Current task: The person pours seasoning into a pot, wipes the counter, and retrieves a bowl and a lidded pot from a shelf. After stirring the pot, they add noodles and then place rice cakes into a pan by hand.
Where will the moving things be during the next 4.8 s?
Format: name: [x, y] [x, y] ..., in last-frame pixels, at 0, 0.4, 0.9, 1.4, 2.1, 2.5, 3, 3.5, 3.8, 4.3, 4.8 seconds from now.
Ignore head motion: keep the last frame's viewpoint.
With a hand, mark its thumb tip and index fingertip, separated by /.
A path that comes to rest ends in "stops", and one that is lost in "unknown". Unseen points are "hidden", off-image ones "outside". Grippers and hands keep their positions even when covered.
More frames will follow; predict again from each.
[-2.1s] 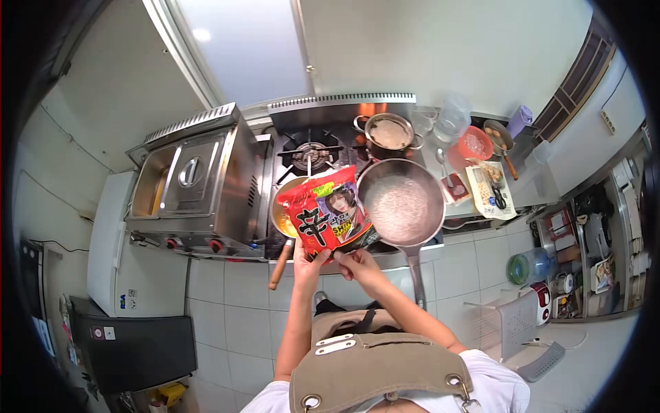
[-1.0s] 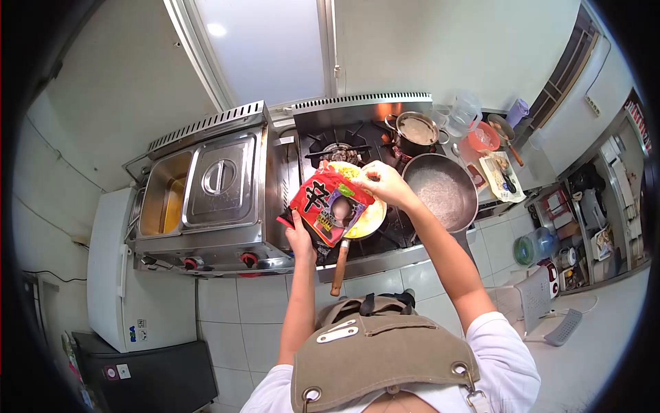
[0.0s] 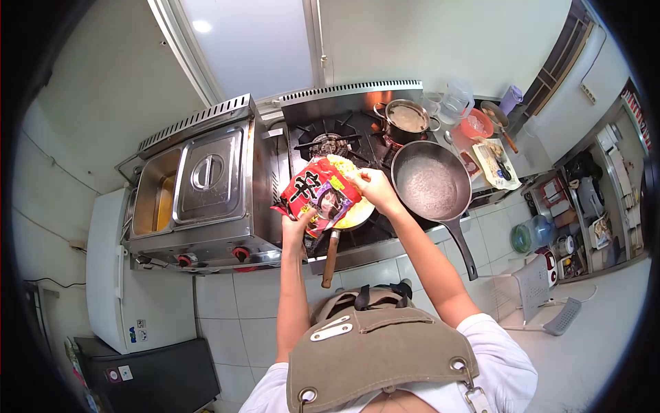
red instant noodle packet: [319, 195] [313, 196] [311, 190] [306, 200] [291, 229] [290, 231] [290, 232] [315, 190] [337, 177] [346, 180] [318, 190]
round dried noodle block: [343, 173] [344, 181] [338, 179] [347, 168] [334, 182] [338, 184] [344, 196] [349, 199] stops
left hand: [308, 208]/[302, 200] [312, 215]/[298, 194] [289, 185]/[294, 183] [275, 200]/[283, 196] [266, 232]/[279, 222] unknown
right hand: [349, 178]/[349, 182] [349, 177]/[349, 182] [342, 184]/[350, 182] [362, 169]/[365, 170] [346, 181]/[346, 172] [347, 181]/[348, 171] [343, 173]/[345, 170] [393, 187]/[394, 187] [414, 214]/[415, 214] [422, 221]/[422, 221] [426, 229]/[427, 228]

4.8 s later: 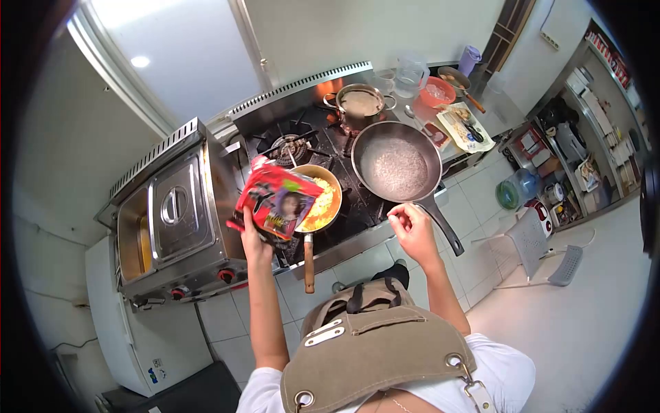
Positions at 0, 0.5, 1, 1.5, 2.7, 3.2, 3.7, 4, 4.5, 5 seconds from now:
red instant noodle packet: [276, 200] [253, 262] [268, 411] outside outside hidden hidden hidden hidden hidden
left hand: [246, 208]/[255, 200] [250, 276]/[262, 260] outside outside outside outside outside outside outside [243, 372]/[244, 369]
right hand: [391, 219]/[393, 217] [356, 253]/[354, 239] [291, 407]/[268, 398] outside outside outside outside outside outside [334, 402]/[334, 397]

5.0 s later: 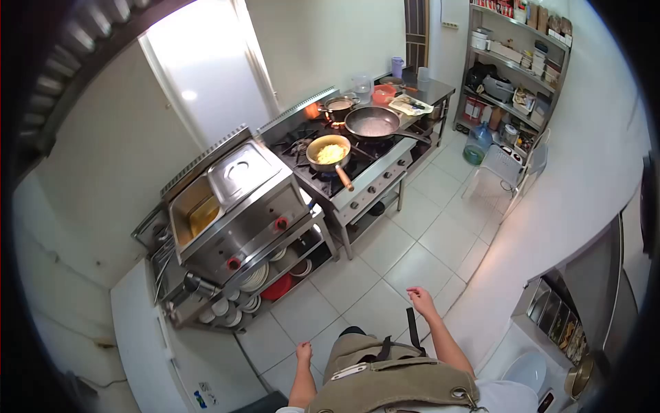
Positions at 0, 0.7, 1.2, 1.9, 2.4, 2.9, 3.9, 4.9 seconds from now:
clear plastic bag: hidden [390, 111] [390, 111] [390, 109] [398, 103] [399, 91] [387, 106] [383, 101]
left hand: [309, 342]/[309, 341] [329, 156]/[331, 154] [335, 138]/[335, 137] [365, 139]/[361, 139] [374, 121]/[372, 121] [386, 94]/[387, 95] [373, 122]/[367, 122] [378, 103]/[373, 102]
right hand: [410, 292]/[408, 290] [433, 126]/[431, 126] [405, 117]/[404, 120] [389, 116]/[396, 112] [401, 111]/[402, 109] [409, 103]/[401, 100] [384, 102]/[382, 101] [386, 99]/[383, 99]

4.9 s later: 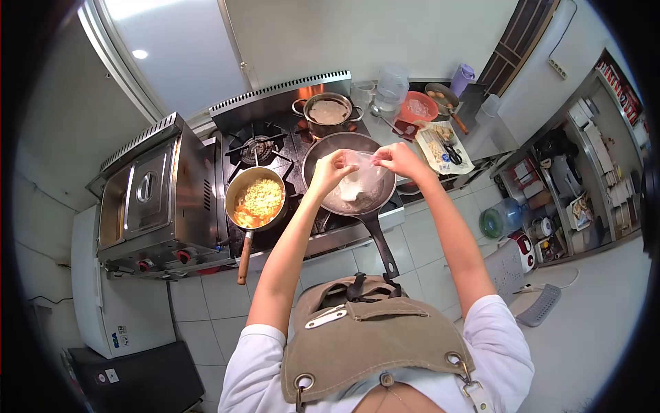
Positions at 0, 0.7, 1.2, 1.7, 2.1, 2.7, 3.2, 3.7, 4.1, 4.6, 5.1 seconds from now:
clear plastic bag: [359, 176] [355, 174] [355, 171] [366, 160] [373, 160] [307, 189] [186, 313] [196, 253] [387, 163] [417, 148] [417, 148]
black scissors: [452, 153] [452, 153] [452, 153] [452, 153] [452, 153] [452, 153] [452, 153] [452, 153] [452, 153] [452, 147] [470, 147]
left hand: [356, 167]/[351, 157] [345, 161]/[345, 158] [342, 154]/[345, 152] [345, 167]/[341, 161] [364, 183]/[349, 171] [290, 205]/[281, 203] [186, 328]/[175, 331] [191, 268]/[185, 265] [378, 170]/[372, 153] [407, 155]/[397, 135] [437, 169]/[429, 165]
right hand: [376, 163]/[373, 159] [381, 161]/[374, 152] [381, 160]/[380, 151] [393, 155]/[392, 152] [387, 184]/[386, 181] [414, 196]/[410, 193] [353, 201]/[350, 197] [367, 210]/[369, 204] [450, 167]/[454, 168] [450, 158]/[460, 150] [466, 156]/[478, 156]

